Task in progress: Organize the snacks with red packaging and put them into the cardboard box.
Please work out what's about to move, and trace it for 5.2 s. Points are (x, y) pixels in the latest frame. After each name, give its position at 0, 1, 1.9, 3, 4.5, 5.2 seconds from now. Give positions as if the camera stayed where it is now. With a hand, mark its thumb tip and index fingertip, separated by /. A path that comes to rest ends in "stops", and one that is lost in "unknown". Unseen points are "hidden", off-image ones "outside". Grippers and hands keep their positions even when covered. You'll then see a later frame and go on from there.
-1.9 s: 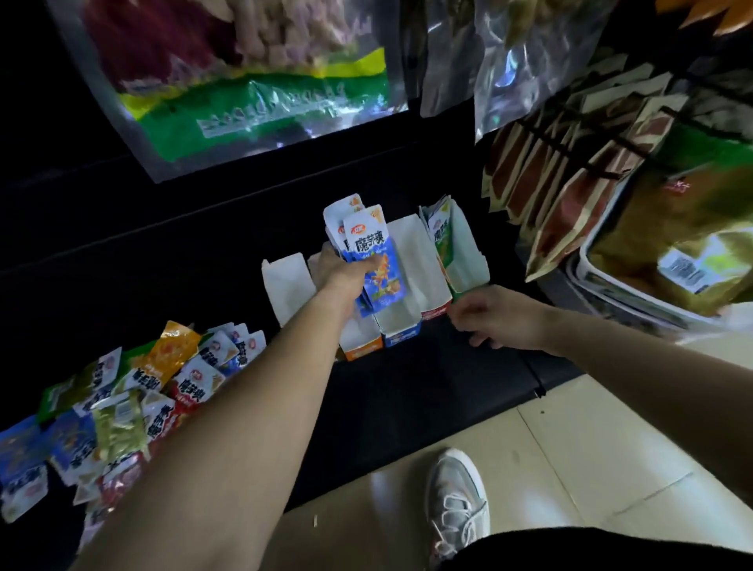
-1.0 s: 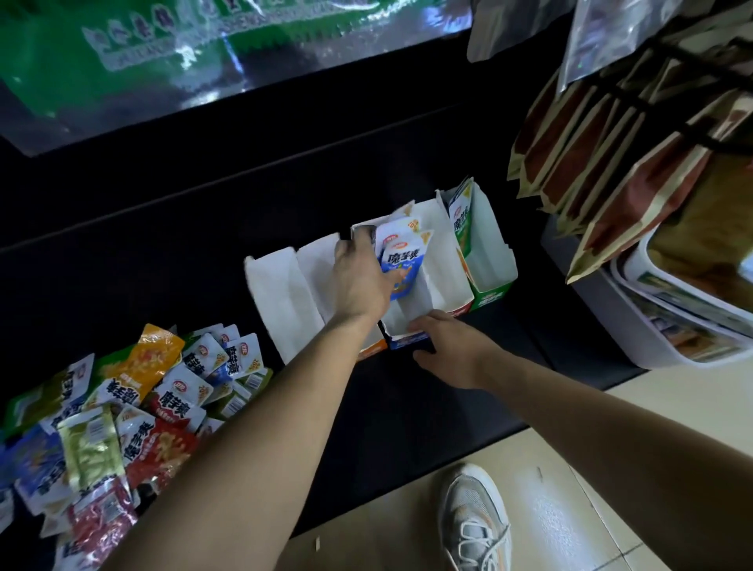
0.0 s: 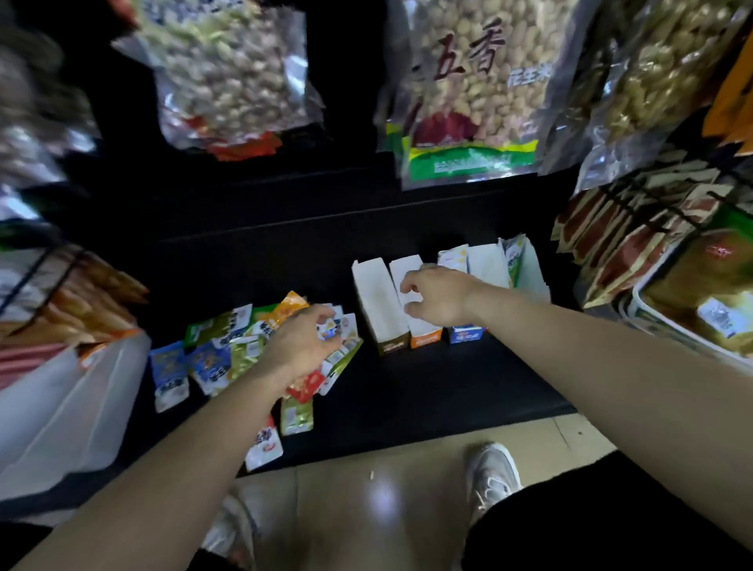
stack of red snack packets: hidden (249, 410) (349, 408) (326, 408) (239, 396) (280, 395)
red snack packet: hidden (301, 364) (389, 387) (348, 393) hidden hidden
red snack packet: (285, 364) (285, 364) (285, 364) (285, 364) (298, 349) (295, 394)
left hand: (343, 334)/(333, 313) (263, 432)/(232, 413) (335, 430)/(337, 410) (313, 400)/(314, 395) (237, 393)/(234, 389) (274, 382)/(277, 380)
right hand: (406, 304)/(403, 287) (297, 387)/(317, 362) (389, 392)/(393, 384) (351, 396)/(353, 382) (300, 349)/(326, 331) (296, 392)/(303, 367)

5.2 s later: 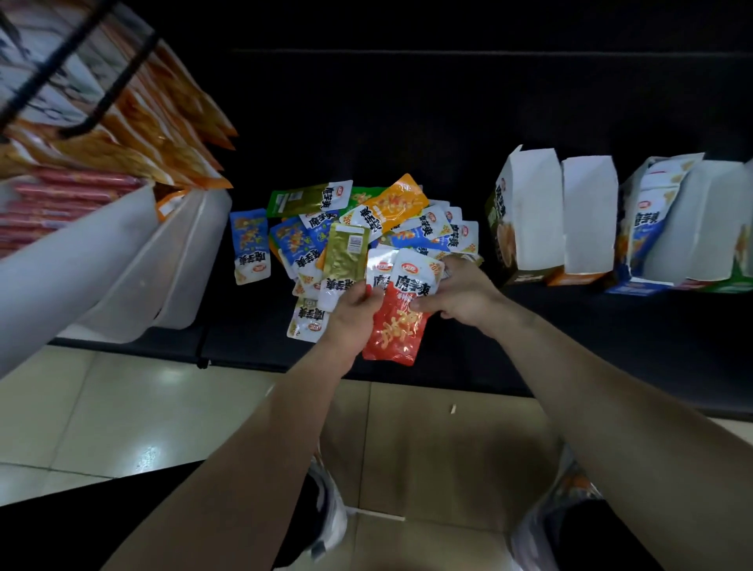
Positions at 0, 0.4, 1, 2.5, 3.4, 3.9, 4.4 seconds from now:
stack of red snack packets: (388, 306) (396, 306) (316, 309) (277, 305) (436, 291) (535, 297) (654, 253)
left hand: (381, 287)/(387, 286) (391, 295)/(379, 285) (317, 300)/(310, 295) (276, 298)/(269, 290) (442, 282)/(424, 272) (545, 293)/(536, 276) (685, 256)/(668, 234)
right hand: (410, 308)/(419, 278) (415, 307)/(423, 274) (400, 340)/(389, 299) (357, 323)/(347, 275) (441, 304)/(459, 282) (557, 305)/(560, 292) (732, 285)/(723, 285)

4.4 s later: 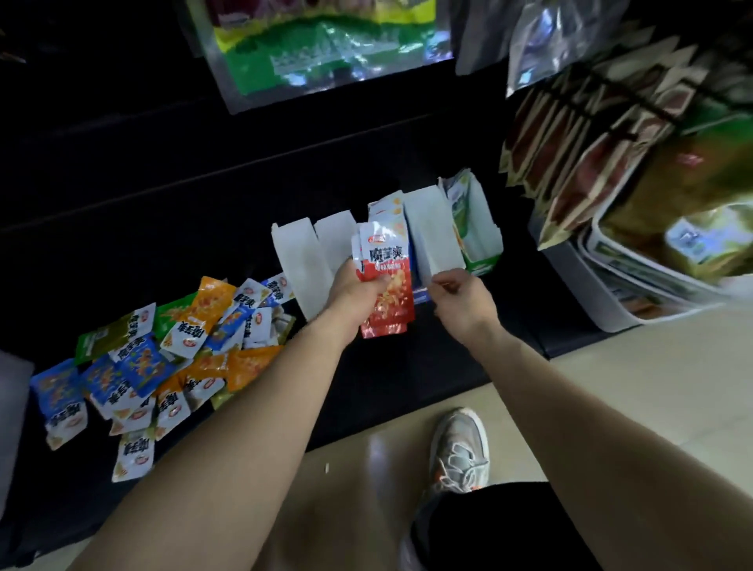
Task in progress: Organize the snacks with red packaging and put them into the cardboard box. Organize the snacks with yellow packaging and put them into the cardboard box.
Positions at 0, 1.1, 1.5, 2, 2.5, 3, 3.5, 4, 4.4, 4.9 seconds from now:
stack of red snack packets: (384, 278) (445, 212) (438, 253) (438, 253) hidden hidden hidden hidden hidden hidden
stack of yellow snack packets: hidden hidden hidden hidden (232, 411) (226, 413) (197, 416) (173, 433) (192, 436) (212, 430)
yellow snack packet: (276, 430) (276, 430) (276, 430) (276, 430) (267, 427) (266, 414) (271, 415) (275, 416) (277, 420) (249, 407)
orange snack packet: hidden hidden hidden (295, 358) (295, 358) (295, 358) (247, 371) (210, 396) stops
left hand: (392, 275)/(381, 261) (445, 216)/(428, 198) (427, 209)/(416, 187) (281, 334)/(271, 317) (222, 451)/(210, 433) (218, 442)/(215, 420) (184, 417)/(184, 414) (159, 432)/(160, 428) (177, 435)/(177, 439) (209, 438)/(208, 426)
right hand: (429, 285)/(426, 286) (470, 288)/(464, 288) (454, 286)/(449, 293) (341, 343)/(342, 348) (268, 445)/(257, 409) (281, 449)/(274, 440) (237, 378)/(238, 364) (279, 461)/(277, 425) (309, 462)/(296, 427) (253, 423)/(252, 413)

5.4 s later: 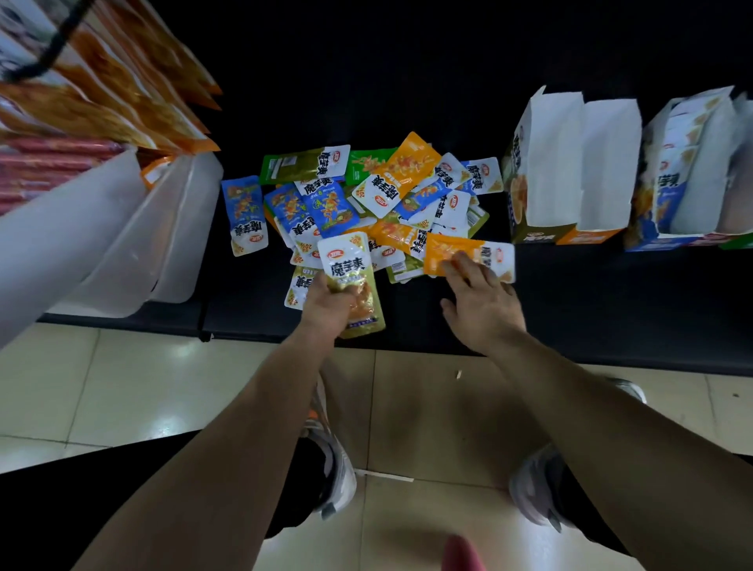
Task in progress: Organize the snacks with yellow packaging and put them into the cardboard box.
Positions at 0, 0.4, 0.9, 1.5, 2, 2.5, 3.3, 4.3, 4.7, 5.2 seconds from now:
stack of yellow snack packets: (352, 284) (363, 285) (345, 280) (346, 281) (364, 284) (371, 283) (384, 289) (387, 280) stops
yellow snack packet: hidden hidden (414, 295) (410, 292) (434, 310) (468, 280) hidden hidden hidden hidden
orange snack packet: (469, 258) (579, 290) stops
left hand: (352, 284)/(344, 277) (363, 285)/(354, 272) (346, 278)/(336, 271) (347, 284)/(337, 278) (365, 286)/(358, 276) (376, 280)/(364, 269) (394, 285)/(387, 281) (389, 280)/(380, 272) (388, 281)/(382, 273) (393, 274)/(384, 265)
right hand: (443, 299)/(446, 259) (450, 298)/(449, 256) (423, 341)/(426, 299) (403, 321)/(419, 283) (461, 340)/(463, 312) (481, 290)/(481, 280) (446, 284)/(440, 265) (463, 289)/(459, 260) (479, 285)/(493, 245) (511, 252)/(491, 235)

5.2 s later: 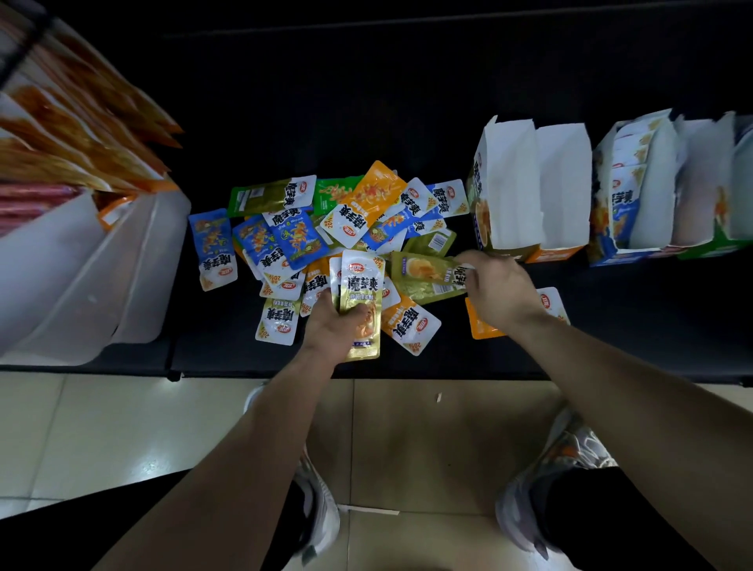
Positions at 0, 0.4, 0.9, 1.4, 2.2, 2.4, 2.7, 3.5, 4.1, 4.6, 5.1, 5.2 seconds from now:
stack of yellow snack packets: (359, 305) (359, 289) (389, 313) (346, 299) (357, 303) (358, 306) (378, 294) (609, 347) (570, 224) (551, 231) (566, 246) (579, 252)
yellow snack packet: (433, 273) (463, 305) (404, 310) hidden hidden hidden hidden hidden hidden hidden hidden hidden
yellow snack packet: (426, 291) (426, 291) (426, 295) (425, 298) (425, 285) (431, 300) (448, 269) (657, 320) (625, 220) (636, 224) hidden hidden
left hand: (363, 302)/(354, 293) (365, 283)/(341, 263) (406, 308)/(393, 292) (344, 290)/(335, 282) (355, 295)/(346, 294) (356, 298)/(348, 295) (382, 281)/(350, 274) (636, 325)/(503, 214) (607, 181)/(455, 137) (493, 184)/(476, 169) (527, 172)/(459, 168) (562, 213)/(508, 190)
right hand: (477, 274)/(457, 258) (479, 266)/(470, 271) (433, 248)/(441, 234) (446, 332)/(441, 292) (444, 314)/(449, 287) (441, 319)/(459, 281) (447, 278)/(456, 274) (616, 364)/(588, 290) (591, 244)/(585, 221) (595, 247)/(583, 228) (568, 249)/(567, 229) (573, 246)/(563, 236)

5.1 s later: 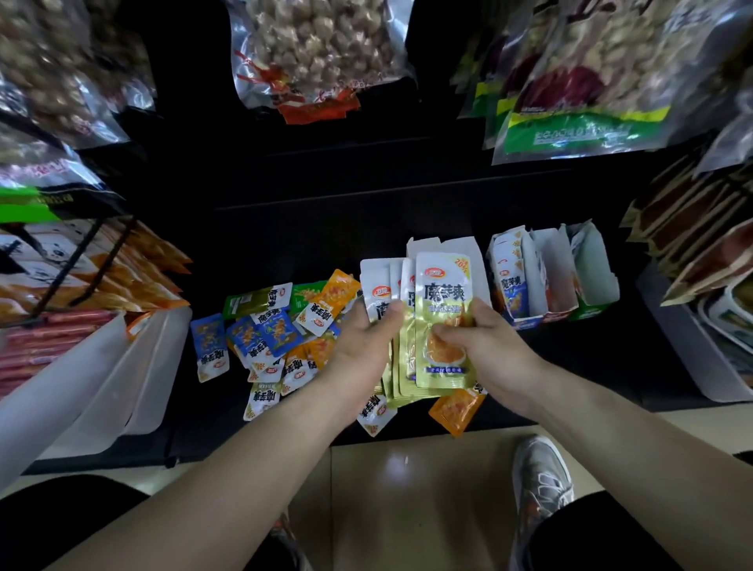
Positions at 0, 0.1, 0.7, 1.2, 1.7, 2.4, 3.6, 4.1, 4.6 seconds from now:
stack of yellow snack packets: (424, 326) (433, 328) (478, 346) (435, 276) (446, 253) (427, 265) stops
yellow snack packet: hidden hidden hidden hidden hidden hidden (360, 353) (373, 358) (393, 395)
left hand: (395, 289)/(373, 284) (421, 308)/(399, 295) (506, 362)/(471, 309) (447, 288)/(427, 262) (451, 268)/(439, 245) (428, 276)/(412, 242) (358, 412)/(358, 375) (345, 403)/(339, 389) (348, 398)/(342, 388)
right hand: (432, 327)/(434, 315) (437, 325)/(437, 319) (486, 333)/(475, 341) (499, 336)/(499, 329) (458, 315)/(451, 304) (445, 328)/(440, 319) (371, 391)/(363, 360) (377, 392)/(373, 362) (400, 426)/(407, 376)

